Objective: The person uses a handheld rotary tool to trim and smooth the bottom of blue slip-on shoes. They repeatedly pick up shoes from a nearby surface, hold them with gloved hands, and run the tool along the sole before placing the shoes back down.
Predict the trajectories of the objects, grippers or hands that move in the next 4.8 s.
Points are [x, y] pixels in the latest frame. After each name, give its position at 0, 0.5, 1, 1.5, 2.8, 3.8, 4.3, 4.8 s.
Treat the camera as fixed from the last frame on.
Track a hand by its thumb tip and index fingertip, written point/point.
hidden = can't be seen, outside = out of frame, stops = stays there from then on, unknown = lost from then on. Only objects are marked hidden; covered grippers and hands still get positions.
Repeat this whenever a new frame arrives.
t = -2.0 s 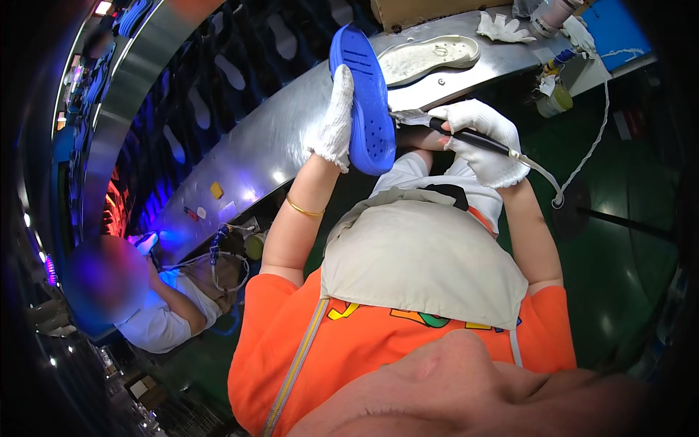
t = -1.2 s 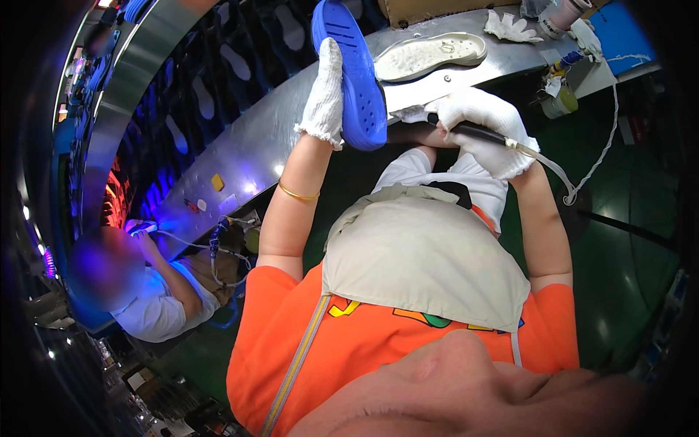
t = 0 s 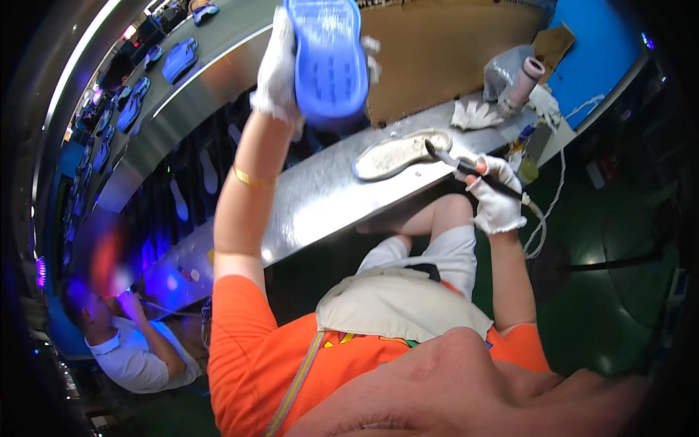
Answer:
black-handled brush tool with hose: [478, 175] [466, 178] [441, 179] [436, 179] [413, 196] [420, 242] [407, 219] [401, 217]
blue shoe sole: [180, 58] [180, 58] [179, 64] [175, 69] [389, 214] [379, 224] [341, 176] [346, 165]
left hand: [292, 10]/[366, 17] [255, 5]/outside [180, 44]/[172, 41] [185, 69]/[177, 66] [348, 185]/[388, 175] [342, 206]/[395, 213] [294, 182]/[352, 151] [295, 169]/[367, 146]
right hand: [468, 178]/[478, 168] [451, 182]/[461, 171] [429, 186]/[436, 174] [424, 184]/[429, 172] [402, 199]/[406, 184] [407, 244]/[411, 236] [388, 225]/[392, 219] [390, 230]/[389, 217]

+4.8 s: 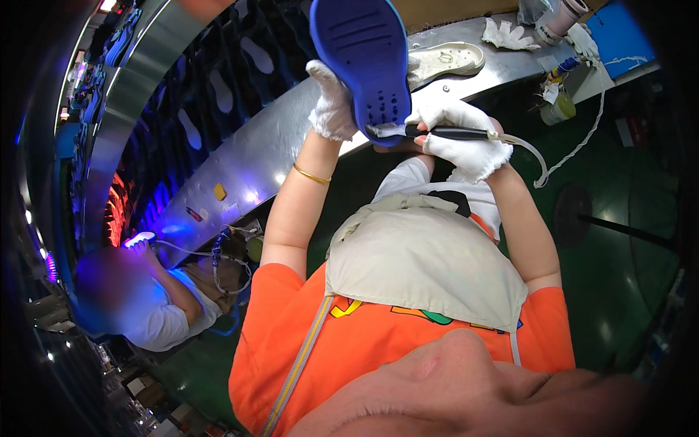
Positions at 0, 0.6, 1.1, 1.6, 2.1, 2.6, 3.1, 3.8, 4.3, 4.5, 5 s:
black-handled brush tool with hose: [437, 131] [433, 133] [435, 106] [445, 106] [428, 125] [426, 127] [444, 113] [431, 137] [434, 153] [432, 135] [443, 117]
blue shoe sole: [368, 63] [381, 78] [371, 76] [339, 100] [393, 113] [372, 102] [374, 81] [360, 63] [369, 64] [380, 66] [403, 89]
left hand: [302, 72]/[393, 47] [371, 42]/[395, 64] [366, 33]/[391, 62] [307, 64]/[352, 66] [348, 82]/[397, 77] [321, 78]/[370, 64] [318, 82]/[377, 64] [303, 67]/[367, 44] [308, 51]/[377, 39] [319, 45]/[389, 41] [382, 54]/[407, 69]
right hand: [423, 146]/[422, 130] [421, 145]/[418, 139] [419, 128]/[417, 112] [431, 114]/[433, 100] [413, 123]/[413, 107] [406, 139]/[406, 120] [422, 119]/[421, 108] [414, 146]/[413, 136] [416, 165]/[415, 154] [416, 151]/[416, 139] [415, 144]/[407, 136]

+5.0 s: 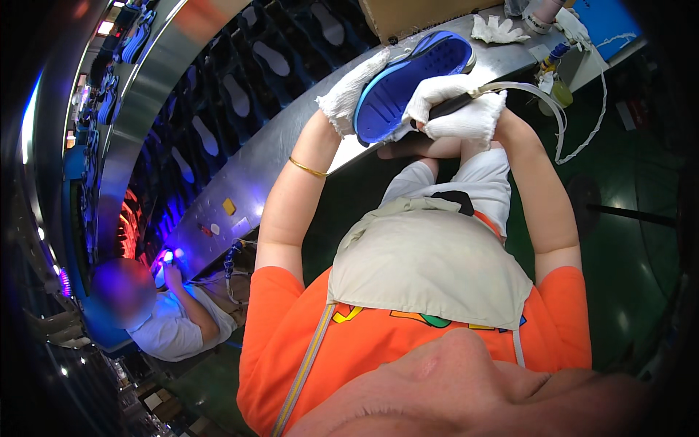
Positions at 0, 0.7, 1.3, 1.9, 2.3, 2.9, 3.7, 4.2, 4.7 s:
black-handled brush tool with hose: [446, 107] [459, 100] [431, 106] [446, 63] [424, 61] [448, 87] [422, 112] [421, 112] [438, 105]
blue shoe sole: [406, 85] [397, 92] [384, 81] [382, 88] [366, 76] hidden hidden hidden hidden
blue shoe sole: [135, 43] [135, 43] [135, 43] [135, 43] [135, 43] [135, 43] [115, 54] [119, 56] [157, 64]
left hand: [383, 54]/[408, 67] [370, 59]/[406, 72] [341, 78]/[389, 67] [342, 81]/[385, 69] [325, 63]/[370, 58] outside [128, 45]/[112, 57] [113, 53]/[107, 63] [157, 57]/[173, 41]
right hand: [422, 134]/[414, 127] [446, 118]/[439, 112] [409, 112]/[406, 105] [421, 59]/[417, 55] [413, 69]/[409, 61] [424, 93]/[426, 85] [402, 118]/[401, 108] [403, 119]/[400, 102] [418, 110]/[417, 92]

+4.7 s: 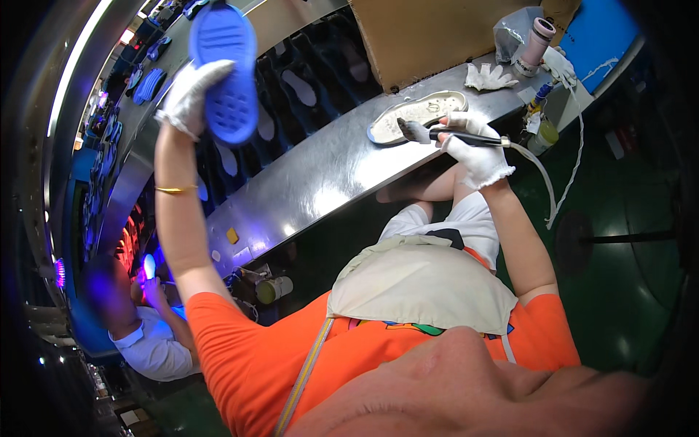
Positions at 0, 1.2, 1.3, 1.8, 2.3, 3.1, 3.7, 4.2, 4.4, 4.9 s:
black-handled brush tool with hose: [457, 135] [425, 151] [428, 159] [425, 192] [436, 192] [422, 169] [414, 174] [422, 157] [422, 158] [430, 152]
blue shoe sole: [226, 72] [402, 177] [398, 177] [392, 184] [389, 173] [349, 117] [372, 126] [367, 133] [360, 133] [361, 158]
left hand: [220, 68]/[229, 60] [353, 148]/[391, 135] [351, 148]/[390, 137] [345, 144]/[396, 142] [343, 159]/[404, 155] [291, 131]/[370, 99] [360, 96]/[384, 115] [362, 98]/[380, 125] [349, 96]/[372, 116] [337, 138]/[371, 135]
right hand: [441, 140]/[439, 126] [410, 155]/[411, 141] [410, 163]/[410, 150] [415, 198]/[413, 188] [420, 197]/[423, 188] [411, 177]/[409, 168] [407, 189]/[403, 181] [409, 179]/[405, 160] [407, 183]/[405, 159] [415, 156]/[415, 142]

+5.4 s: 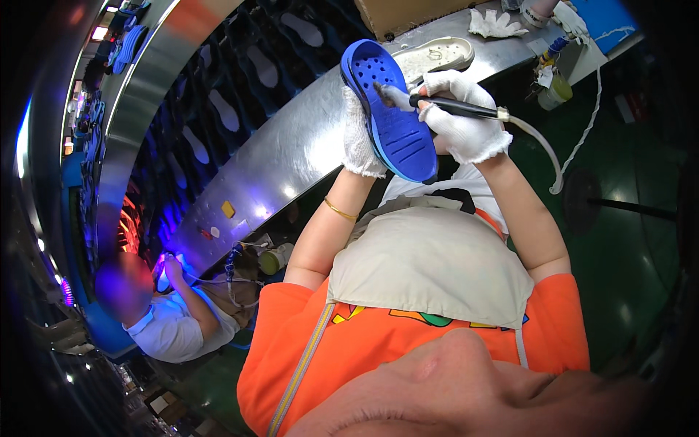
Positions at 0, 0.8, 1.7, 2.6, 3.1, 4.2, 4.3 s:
black-handled brush tool with hose: [443, 105] [438, 107] [421, 135] [413, 136] [439, 121] [433, 64] [427, 74]
blue shoe sole: [389, 111] [369, 88] [366, 71] [394, 82] [393, 107] [382, 103] [379, 102]
left hand: [344, 89]/[385, 77] [320, 92]/[366, 71] [306, 72]/[363, 51] [357, 57]/[386, 64] [379, 73]/[400, 83] [334, 88]/[397, 78] [333, 87]/[398, 77]
right hand: [422, 112]/[420, 97] [420, 114]/[416, 103] [407, 146]/[404, 140] [405, 147]/[395, 141] [429, 143]/[418, 132] [416, 73]/[415, 59] [414, 78]/[412, 64]

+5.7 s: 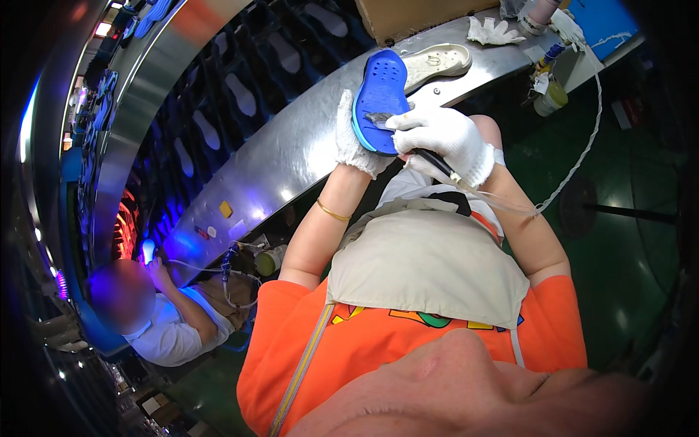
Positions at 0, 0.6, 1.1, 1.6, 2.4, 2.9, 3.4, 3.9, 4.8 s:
black-handled brush tool with hose: [424, 151] [422, 154] [434, 127] [430, 149] [494, 89] [447, 103] [449, 117] [469, 113] [436, 116]
blue shoe sole: [381, 102] [382, 103] [382, 104] [377, 104] outside hidden hidden hidden hidden
blue shoe sole: [155, 13] [155, 13] [155, 13] [155, 13] [155, 13] [148, 9] [137, 34] [206, 43] [381, 140]
left hand: [345, 94]/[396, 85] [346, 94]/[393, 86] [399, 108]/[401, 91] [338, 94]/[387, 89] unknown
right hand: [411, 155]/[410, 150] [410, 156]/[408, 149] [424, 132]/[419, 126] [412, 141]/[400, 131] [515, 77]/[493, 66] [432, 112]/[432, 87] [432, 124]/[431, 100] [453, 115]/[453, 93] [417, 122]/[413, 100]

